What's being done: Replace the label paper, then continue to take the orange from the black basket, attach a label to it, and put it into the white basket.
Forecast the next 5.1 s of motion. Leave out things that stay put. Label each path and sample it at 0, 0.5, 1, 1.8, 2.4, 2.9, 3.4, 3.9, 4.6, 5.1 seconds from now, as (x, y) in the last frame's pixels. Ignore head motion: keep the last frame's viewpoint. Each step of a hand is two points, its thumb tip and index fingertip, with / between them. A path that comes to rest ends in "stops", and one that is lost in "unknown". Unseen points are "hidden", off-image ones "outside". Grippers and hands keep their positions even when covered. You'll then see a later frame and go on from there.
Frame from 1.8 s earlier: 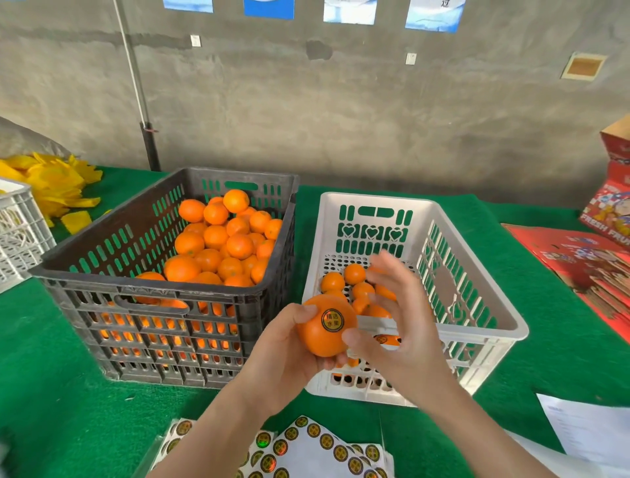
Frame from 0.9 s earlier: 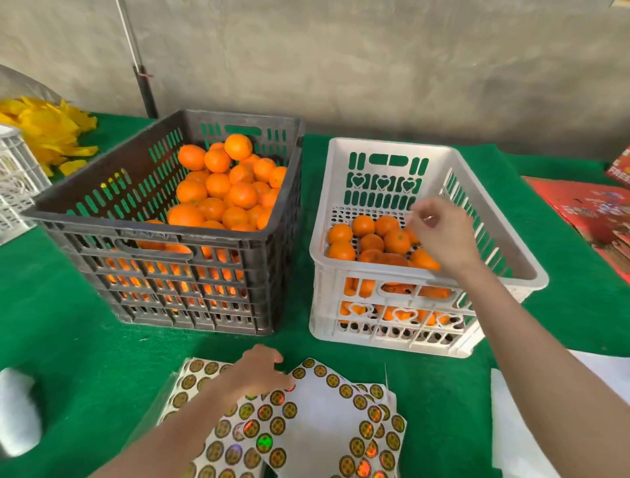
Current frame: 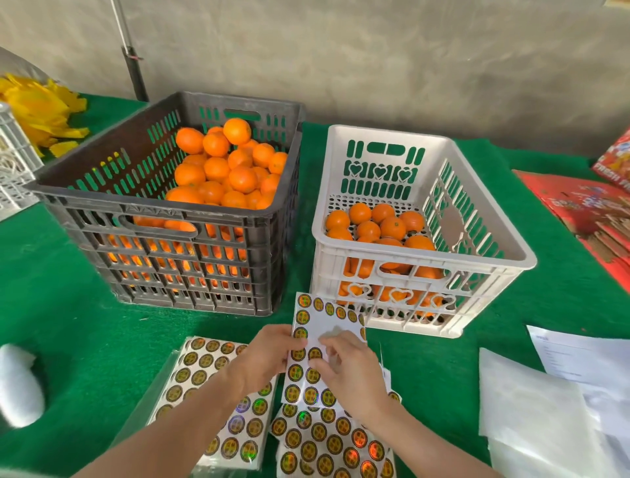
orange: (184, 197) (184, 197) (184, 197) (184, 197) (178, 197) (207, 136) (222, 116) (262, 148) (285, 159) (370, 147)
partly used sticker sheet: (327, 350) (328, 367) (331, 372) (339, 393) hidden hidden hidden hidden hidden hidden
round holographic sticker: hidden hidden (326, 365) (309, 213) (231, 126) (254, 100) (278, 52) (294, 151) (306, 173) (382, 154)
left hand: (305, 345)/(318, 342) (315, 355)/(316, 356) (327, 345)/(330, 353) (309, 342)/(314, 304) (208, 207)/(204, 191) (216, 158)/(229, 122) (230, 141)/(254, 105) (259, 129)/(284, 126) (282, 144)/(298, 137) (293, 157)/(299, 144)
right hand: (308, 356)/(314, 337) (325, 377)/(318, 362) (324, 368)/(321, 362) (313, 217)/(315, 222) (236, 183)/(226, 121) (255, 149)/(249, 98) (232, 157)/(270, 53) (300, 146)/(282, 150) (306, 165)/(329, 157) (348, 169)/(371, 137)

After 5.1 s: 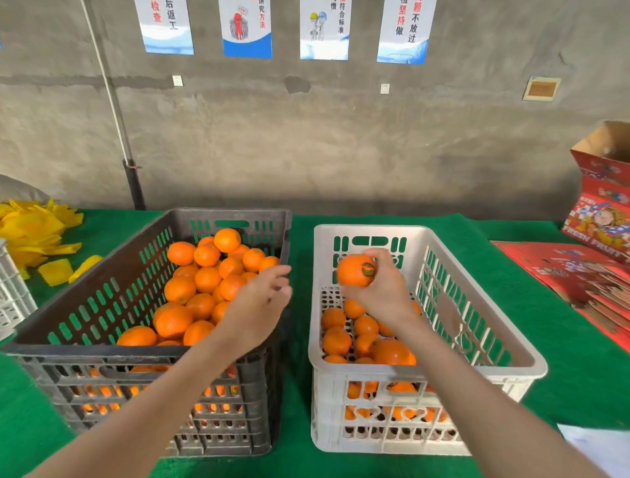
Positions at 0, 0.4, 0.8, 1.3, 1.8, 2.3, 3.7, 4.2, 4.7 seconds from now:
orange: (356, 272) (392, 321) stops
orange: hidden hidden hidden hidden hidden hidden (256, 273) (250, 273) (242, 272)
orange: hidden hidden (211, 232) (220, 235) (223, 238) (185, 310) hidden hidden hidden
orange: hidden hidden hidden hidden hidden (279, 356) (273, 373) stops
orange: hidden hidden hidden hidden (206, 255) (193, 270) hidden hidden hidden
orange: hidden hidden hidden hidden hidden (194, 237) (203, 252) hidden hidden
orange: hidden hidden hidden hidden hidden hidden (221, 260) (218, 291) (214, 327)
left hand: (282, 282)/(287, 266) (264, 307)/(272, 294) (235, 310)/(240, 305) (207, 262)/(194, 231) (210, 265)/(211, 238) (197, 273)/(198, 258) (216, 234)/(203, 249) unknown
right hand: (338, 286)/(355, 254) (401, 325)/(400, 304) (256, 266)/(253, 256) (227, 254)/(235, 225) (223, 252)/(230, 226) (201, 318)/(196, 314) (225, 269)/(226, 254) unknown

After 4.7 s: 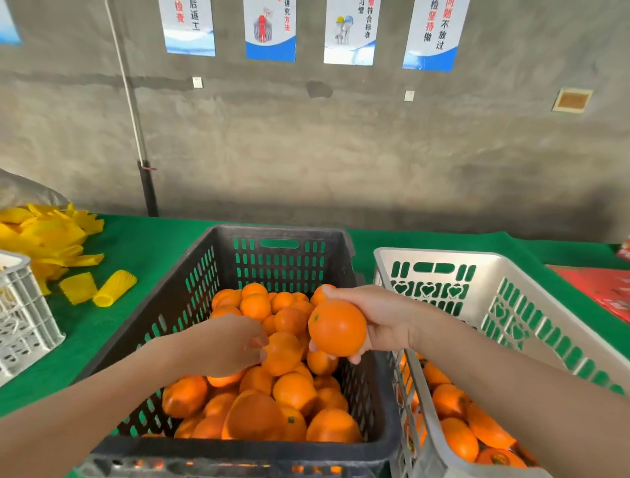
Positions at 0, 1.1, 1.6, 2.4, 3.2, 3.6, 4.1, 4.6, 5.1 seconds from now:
orange: (338, 327) outside outside outside outside outside outside (507, 389) hidden
round holographic sticker: hidden hidden hidden hidden outside outside outside (513, 374) hidden
left hand: (268, 340)/(271, 338) outside outside outside outside outside outside outside outside
right hand: (317, 290)/(307, 319) outside outside outside outside outside outside (501, 409)/(498, 383) (533, 391)/(527, 378)

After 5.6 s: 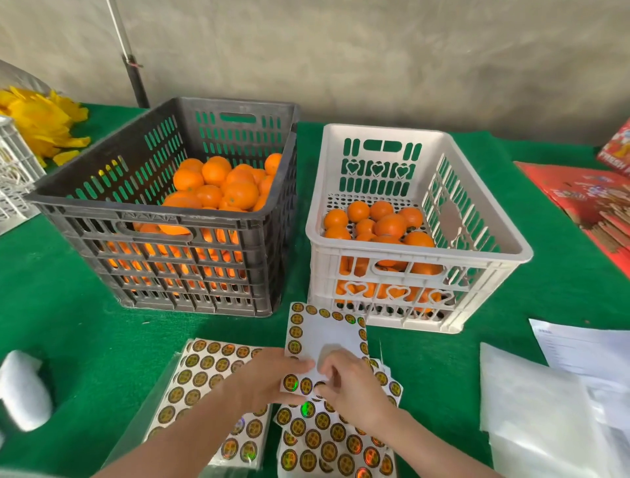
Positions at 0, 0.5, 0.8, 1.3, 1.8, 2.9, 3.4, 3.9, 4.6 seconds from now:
orange: hidden hidden hidden hidden hidden (294, 223) (305, 251) (315, 236) (412, 240)
partly used sticker sheet: (325, 353) (323, 365) (323, 361) (336, 388) (337, 354) stops
round holographic sticker: hidden (326, 384) (326, 387) (322, 317) (241, 125) (307, 216) (319, 253) (334, 242) hidden
left hand: (317, 366)/(322, 362) (315, 370)/(317, 359) (315, 368)/(323, 358) (309, 407)/(298, 405) (175, 168)/(175, 154) (288, 230)/(318, 202) (306, 238)/(325, 230) (324, 229)/(332, 213) (229, 168)/(247, 165)
right hand: (315, 386)/(325, 376) (329, 384)/(330, 385) (326, 386)/(332, 388) (324, 320)/(325, 324) (244, 180)/(242, 119) (303, 206)/(307, 223) (316, 242)/(320, 248) (287, 271)/(304, 204) (411, 258)/(409, 234)

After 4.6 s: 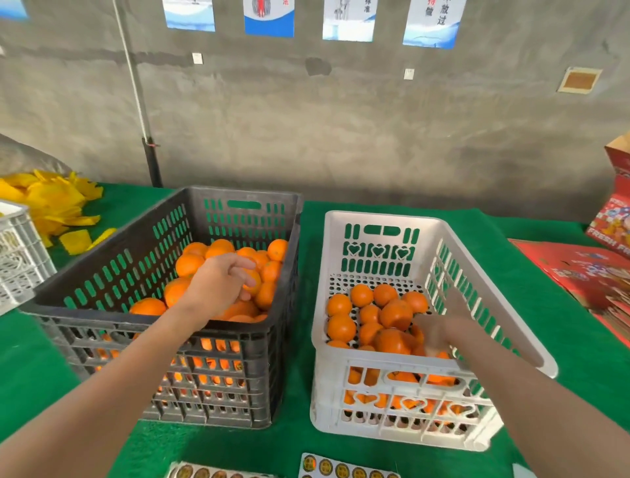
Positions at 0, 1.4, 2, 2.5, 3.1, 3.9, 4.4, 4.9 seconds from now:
orange: (242, 283) (285, 403) (320, 451) (328, 427) (317, 390) (347, 403) (322, 366) (316, 378)
partly used sticker sheet: (346, 471) outside outside outside outside outside (295, 447) (295, 447)
round holographic sticker: hidden hidden hidden hidden (384, 381) (368, 380) (355, 379) (332, 399)
left hand: (234, 270)/(252, 266) (303, 471)/(293, 383) outside/(343, 441) outside/(357, 410) (320, 433)/(332, 368) outside/(340, 410) (337, 405)/(326, 327) (337, 445)/(322, 339)
right hand: (423, 357)/(417, 327) (318, 466)/(312, 433) (346, 439)/(335, 428) (357, 424)/(358, 424) (380, 380)/(387, 392) (330, 415)/(371, 337) (368, 384)/(347, 363) (331, 392)/(362, 341)

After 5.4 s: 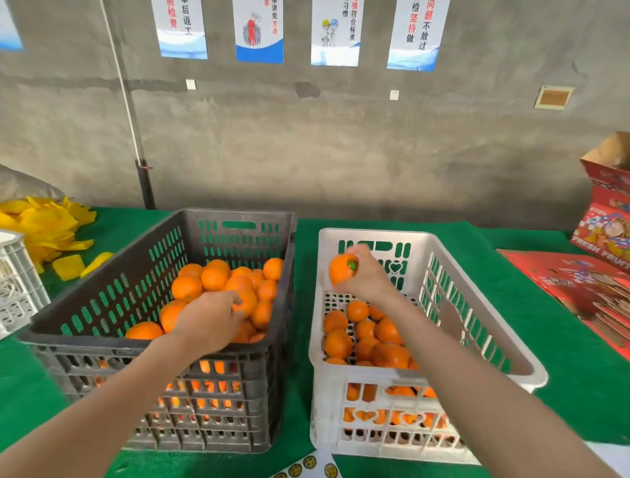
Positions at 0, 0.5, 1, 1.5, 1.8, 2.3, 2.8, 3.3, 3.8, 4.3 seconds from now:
orange: (345, 270) (357, 310) stops
orange: hidden (233, 297) (238, 304) (225, 248) (271, 316) (235, 450) (239, 472) (295, 462) (285, 446) (299, 465)
partly used sticker sheet: (310, 468) (310, 468) (310, 468) (310, 468) (310, 468) outside outside outside outside outside
round holographic sticker: hidden hidden hidden hidden hidden hidden hidden hidden outside (316, 470)
left hand: (246, 306)/(239, 300) (243, 320)/(246, 325) (256, 301)/(238, 302) (239, 261)/(240, 228) (298, 356)/(275, 284) (262, 475)/(241, 432) (248, 464)/(247, 455) (291, 465)/(308, 428) (281, 421)/(314, 442) (294, 435)/(324, 468)
right hand: (334, 292)/(343, 256) (363, 312)/(378, 280) (262, 290)/(258, 282) (260, 295)/(262, 257) (259, 351)/(280, 285) outside/(274, 450) outside/(275, 466) outside/(319, 435) (315, 474)/(314, 469) outside

